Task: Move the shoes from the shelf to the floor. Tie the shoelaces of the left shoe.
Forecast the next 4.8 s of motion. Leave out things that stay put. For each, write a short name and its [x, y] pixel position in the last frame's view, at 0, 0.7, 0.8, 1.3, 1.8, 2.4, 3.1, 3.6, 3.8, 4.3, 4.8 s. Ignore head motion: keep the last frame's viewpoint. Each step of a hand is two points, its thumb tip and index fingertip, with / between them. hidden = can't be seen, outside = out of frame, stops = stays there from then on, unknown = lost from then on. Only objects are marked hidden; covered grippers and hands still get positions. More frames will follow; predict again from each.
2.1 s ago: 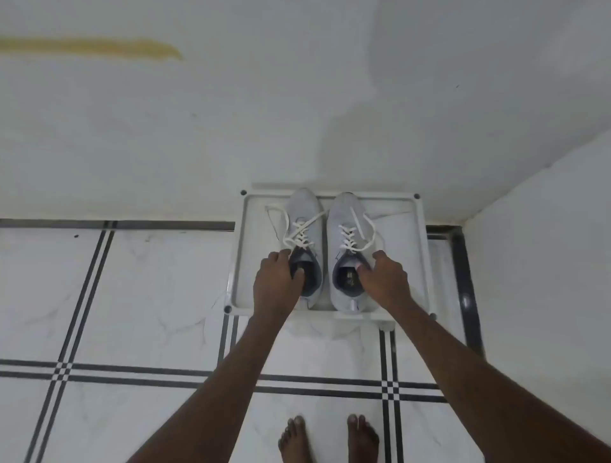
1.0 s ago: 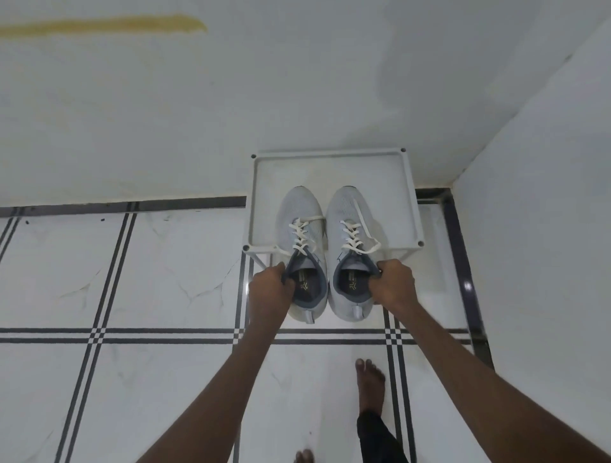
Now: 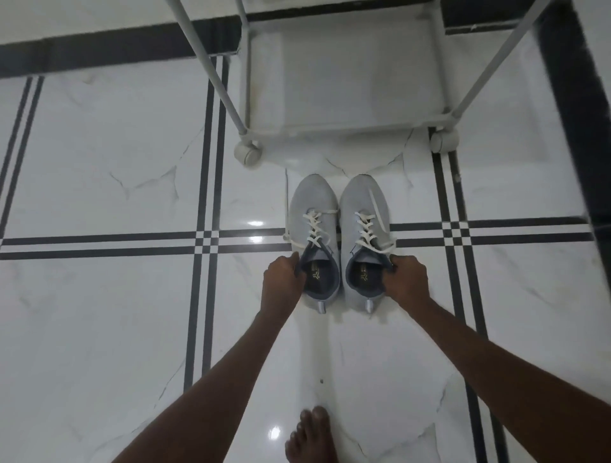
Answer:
grey sneaker with white laces: [315, 243] [316, 243] [316, 242] [280, 247] [274, 252] [275, 251] [274, 259] stops
left hand: [295, 271]/[296, 273] [297, 237]/[301, 225] [293, 237]/[296, 237] [261, 254]/[258, 254] [260, 257]/[257, 253] [247, 257]/[253, 259] [253, 248]/[252, 257] [272, 226]/[277, 219] [279, 228]/[282, 228] [268, 215]/[276, 216] [262, 226]/[263, 224]
right hand: [389, 274]/[387, 277] [333, 236]/[343, 236] [320, 234]/[326, 230] [290, 235]/[287, 237] [288, 241]/[278, 235] [303, 242]/[299, 238] [292, 245]/[302, 255] [271, 217]/[272, 219] [273, 215]/[263, 210] [278, 201]/[294, 214] [274, 250]/[278, 254]

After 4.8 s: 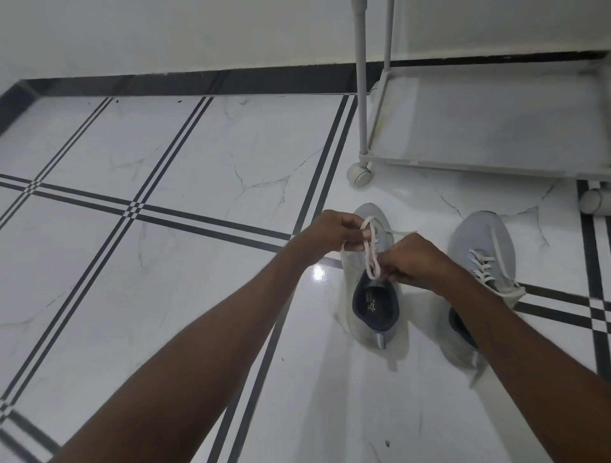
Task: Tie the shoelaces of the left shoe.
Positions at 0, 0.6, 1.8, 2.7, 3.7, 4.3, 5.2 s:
left hand: [369, 237]/[368, 236] [370, 240]/[375, 238] [357, 269]/[354, 267] [346, 248]/[346, 254] [365, 255]/[371, 255] [372, 249]/[369, 259] [362, 258]/[362, 259]
right hand: [376, 264]/[377, 272] [377, 247]/[371, 251] [392, 272]/[388, 270] [392, 260]/[388, 264] [374, 254]/[371, 245] [381, 262]/[383, 250] [375, 258]/[373, 254]

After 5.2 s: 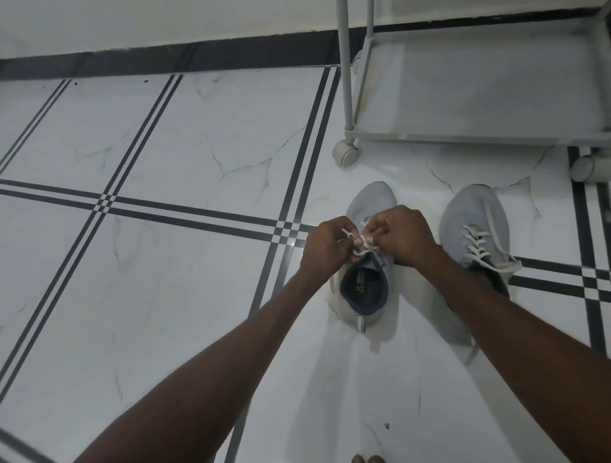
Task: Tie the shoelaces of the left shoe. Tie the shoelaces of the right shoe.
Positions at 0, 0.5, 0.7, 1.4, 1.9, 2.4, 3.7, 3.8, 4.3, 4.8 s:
grey sneaker with white laces: [366, 256] [370, 255] [369, 254] [371, 255] [364, 256] [380, 258] stops
grey sneaker with white laces: [475, 263] [475, 263] [475, 263] [475, 263] [475, 263] [482, 267] [477, 270] [477, 270] [479, 270] [506, 274]
left hand: [354, 241]/[354, 242] [346, 259]/[345, 261] [351, 252]/[347, 259] [353, 259]/[344, 281] [332, 253]/[329, 255] [464, 243]/[466, 236] [440, 263]/[441, 262] [431, 265]/[436, 263] [455, 269]/[449, 266] [503, 193]/[502, 208]
right hand: [367, 240]/[365, 235] [391, 242]/[390, 241] [389, 244]/[388, 241] [383, 243]/[397, 236] [386, 240]/[390, 231] [501, 254]/[499, 249] [529, 273]/[529, 276] [533, 274]/[535, 275] [515, 277]/[518, 276] [549, 212]/[557, 230]

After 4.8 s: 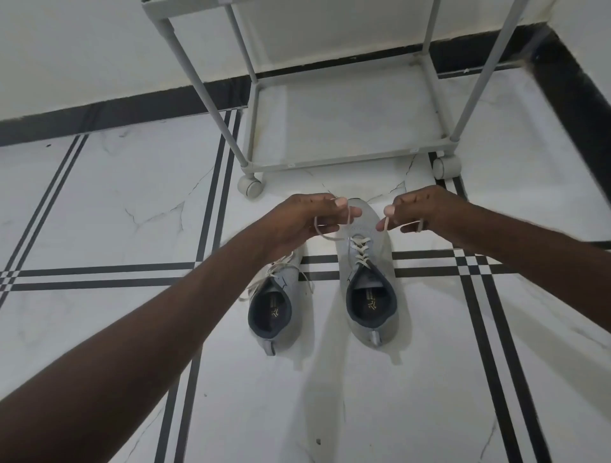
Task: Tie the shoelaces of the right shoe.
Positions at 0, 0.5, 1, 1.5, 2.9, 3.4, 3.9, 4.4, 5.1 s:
left hand: [344, 205]/[347, 217] [380, 229]/[381, 232] [357, 215]/[356, 208] [344, 226]/[363, 210] [312, 247]/[325, 235] [349, 269]/[344, 265] [336, 279]/[333, 280] [332, 255]/[332, 269] [353, 236]/[355, 239]
right hand: [384, 214]/[391, 228] [370, 199]/[366, 201] [382, 215]/[365, 220] [365, 237]/[352, 239] [401, 250]/[405, 235] [389, 257]/[381, 260] [401, 270]/[400, 267] [392, 254]/[391, 263] [361, 241]/[362, 242]

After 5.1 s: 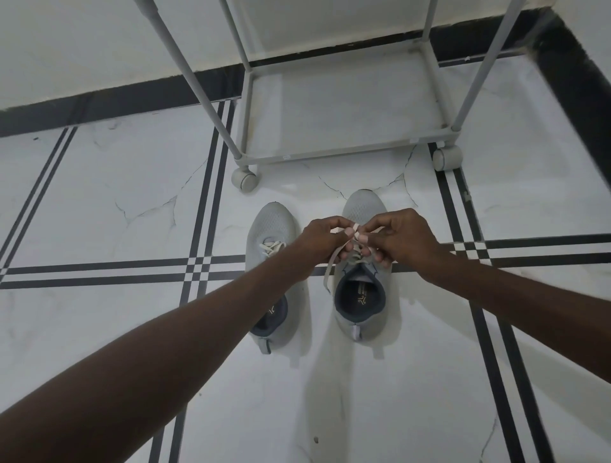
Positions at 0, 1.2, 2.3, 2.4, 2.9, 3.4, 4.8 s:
left hand: [351, 230]/[353, 233] [350, 237]/[351, 243] [348, 253]/[345, 256] [341, 258]/[335, 260] [338, 274]/[331, 276] [329, 261]/[328, 267] [297, 258]/[299, 251]
right hand: [359, 236]/[361, 236] [359, 250]/[363, 236] [376, 245]/[376, 247] [382, 248]/[382, 248] [368, 243]/[380, 248] [372, 243]/[384, 248] [371, 239]/[381, 223]

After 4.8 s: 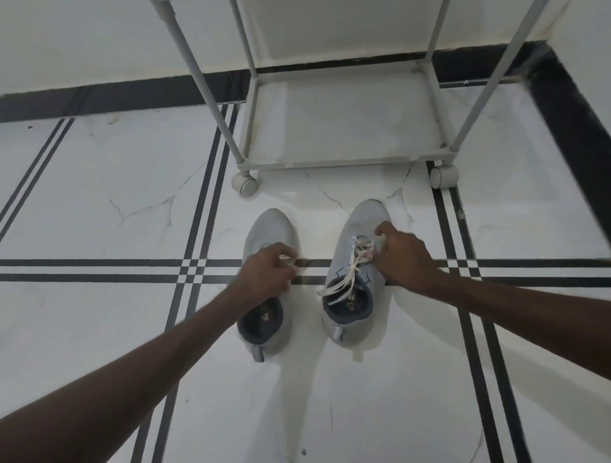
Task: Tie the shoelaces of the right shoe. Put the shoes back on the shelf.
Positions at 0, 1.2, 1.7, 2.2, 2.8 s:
grey sneaker with white laces: [266, 284] [294, 236] hidden hidden outside
grey sneaker with white laces: [356, 271] [361, 236] hidden hidden outside
left hand: [295, 266]/[297, 259] [279, 272]/[270, 277] unknown
right hand: [368, 251]/[379, 236] [378, 265]/[386, 265] unknown

